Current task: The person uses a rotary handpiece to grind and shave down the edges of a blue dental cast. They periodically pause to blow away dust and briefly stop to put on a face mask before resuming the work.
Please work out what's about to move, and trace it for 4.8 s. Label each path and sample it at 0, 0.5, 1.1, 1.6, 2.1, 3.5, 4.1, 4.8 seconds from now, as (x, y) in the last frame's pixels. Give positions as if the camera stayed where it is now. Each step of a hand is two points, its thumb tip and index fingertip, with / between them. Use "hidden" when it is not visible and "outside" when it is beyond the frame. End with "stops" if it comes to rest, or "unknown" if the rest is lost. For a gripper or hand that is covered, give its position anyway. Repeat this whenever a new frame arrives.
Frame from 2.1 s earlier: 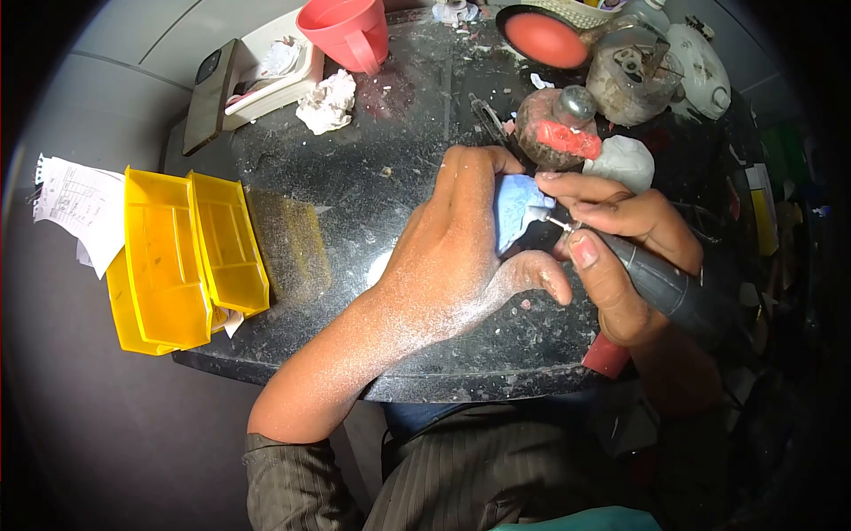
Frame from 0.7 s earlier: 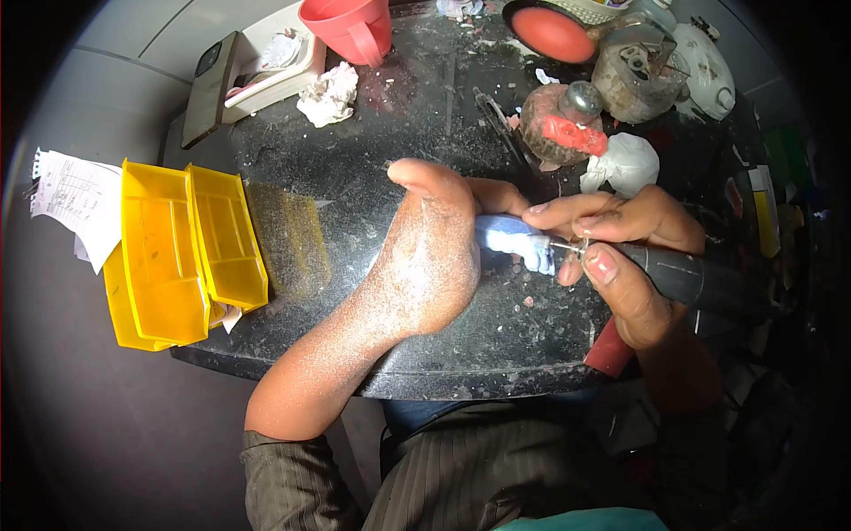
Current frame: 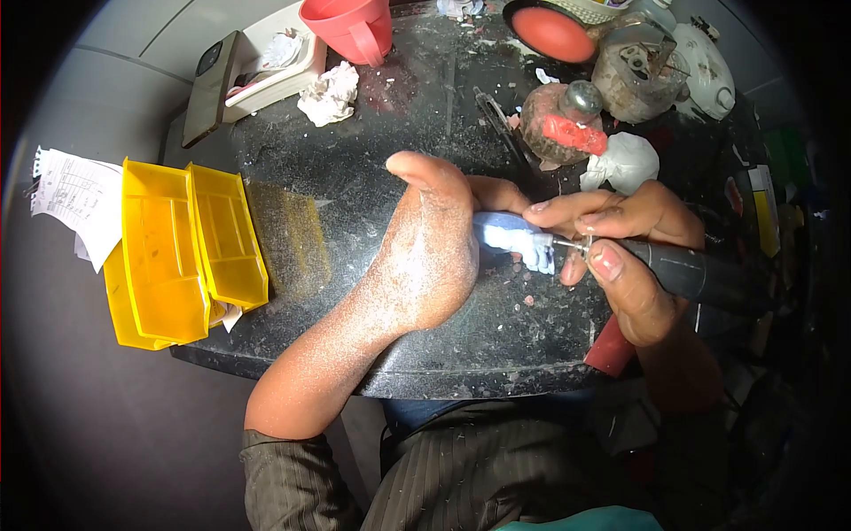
blue dental cast: (515, 239) (517, 235) (518, 234) (520, 202) (521, 201) (506, 196) (526, 176) (509, 181)
dark gray rotary handpiece: (672, 269) (682, 269) (672, 269) (674, 271) (661, 276) (705, 257) (698, 262) (700, 252)
left hand: (410, 130)/(524, 239) (409, 123)/(528, 230) (422, 134)/(526, 229) (513, 161)/(520, 194) (508, 246)/(519, 180) (402, 100)/(550, 190) (445, 124)/(548, 165) (555, 229)/(510, 175)
right hand: (599, 254)/(599, 231) (612, 243)/(607, 226) (603, 251)/(602, 228) (604, 233)/(610, 205) (590, 237)/(602, 209) (653, 197)/(637, 183) (649, 213)/(623, 183) (652, 204)/(624, 176)

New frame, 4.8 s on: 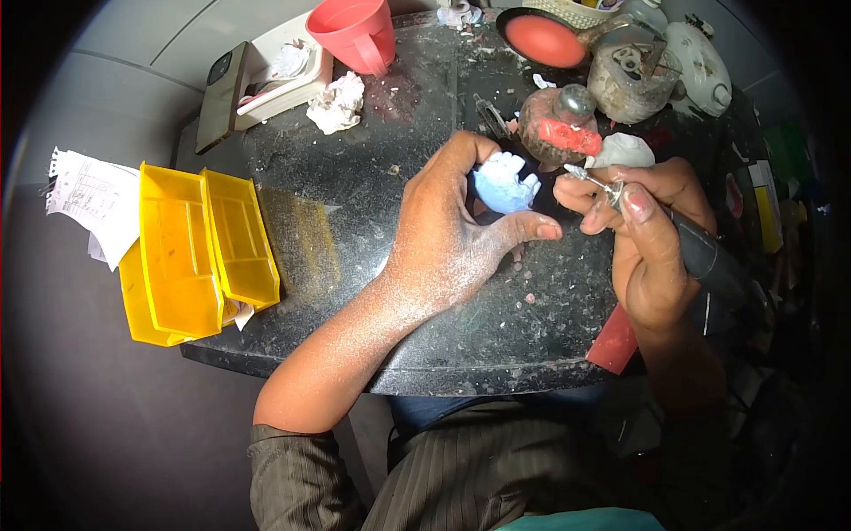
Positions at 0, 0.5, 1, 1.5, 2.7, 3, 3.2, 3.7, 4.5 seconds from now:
blue dental cast: (505, 183) (504, 181) (514, 198) (512, 218) (510, 207) (494, 176) (498, 193) (505, 210) (502, 209)
dark gray rotary handpiece: (689, 243) (688, 245) (686, 254) (674, 263) (679, 267) (696, 262) (689, 261) (660, 265) (646, 273)
left hand: (551, 227)/(506, 177) (530, 215)/(497, 175) (541, 229)/(508, 180) (515, 244)/(509, 199) (530, 240)/(515, 181) (511, 193)/(517, 149) (496, 228)/(525, 169) (504, 241)/(531, 182) (500, 246)/(527, 178)
right hand: (639, 199)/(613, 173) (630, 192)/(614, 177) (635, 211)/(608, 181) (620, 227)/(611, 202) (631, 232)/(614, 202) (649, 218)/(625, 187) (638, 220)/(621, 194) (600, 230)/(591, 204) (578, 239)/(580, 211)

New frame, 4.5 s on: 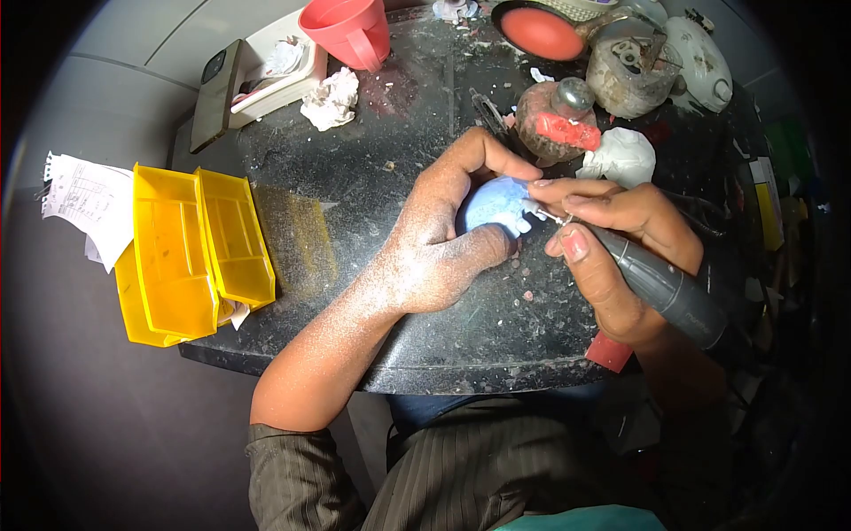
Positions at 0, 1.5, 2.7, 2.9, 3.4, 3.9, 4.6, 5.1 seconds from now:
dark gray rotary handpiece: (646, 272) (643, 273) (652, 268) (659, 265) (665, 261) (681, 271) (674, 276) (670, 273)
left hand: (496, 243)/(524, 174) (509, 235)/(524, 179) (503, 232)/(520, 170) (505, 237)/(519, 174) (504, 244)/(520, 170) (515, 232)/(532, 162) (506, 209)/(519, 172) (481, 217)/(518, 178)
right hand: (576, 237)/(578, 208) (569, 241)/(577, 208) (576, 230)/(573, 207) (581, 220)/(584, 203) (588, 219)/(592, 200) (622, 229)/(613, 198) (615, 235)/(613, 218) (605, 237)/(605, 217)

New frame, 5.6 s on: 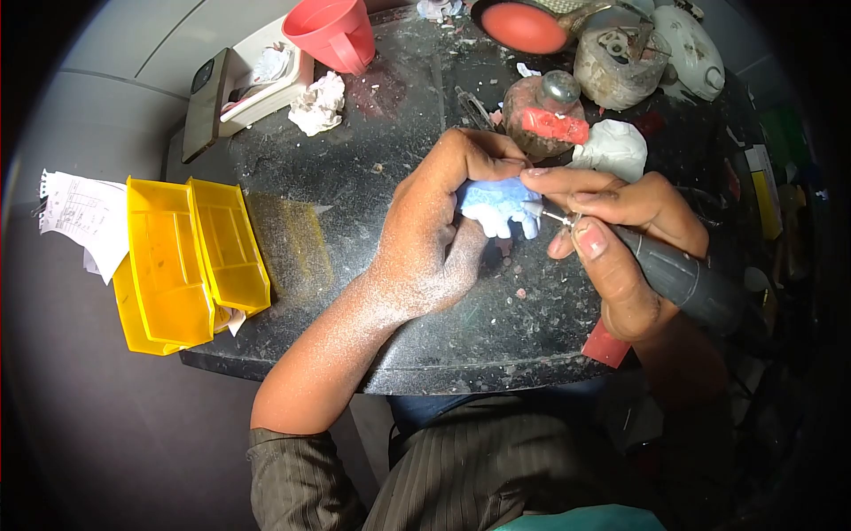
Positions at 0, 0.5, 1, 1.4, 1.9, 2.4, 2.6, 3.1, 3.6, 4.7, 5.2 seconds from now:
blue dental cast: (500, 206) (502, 203) (504, 201) (504, 200) (505, 201) (508, 186) (504, 185) (514, 200) stops
dark gray rotary handpiece: (660, 267) (660, 268) (658, 267) (656, 265) (656, 264) (690, 242) (677, 254) (659, 265) (651, 264) (645, 269) (646, 269)
left hand: (469, 215)/(503, 175) (480, 208)/(506, 171) (513, 215)/(499, 178) (523, 214)/(504, 177) (494, 211)/(505, 175) (509, 183)/(523, 157) (508, 173)/(528, 156) (506, 200)/(518, 168) stops
right hand: (593, 232)/(591, 212) (589, 232)/(588, 209) (586, 231)/(586, 205) (583, 231)/(582, 206) (575, 227)/(583, 202) (616, 203)/(603, 177) (611, 218)/(591, 191) (588, 221)/(584, 192) (580, 223)/(578, 192) (573, 232)/(573, 196) unknown

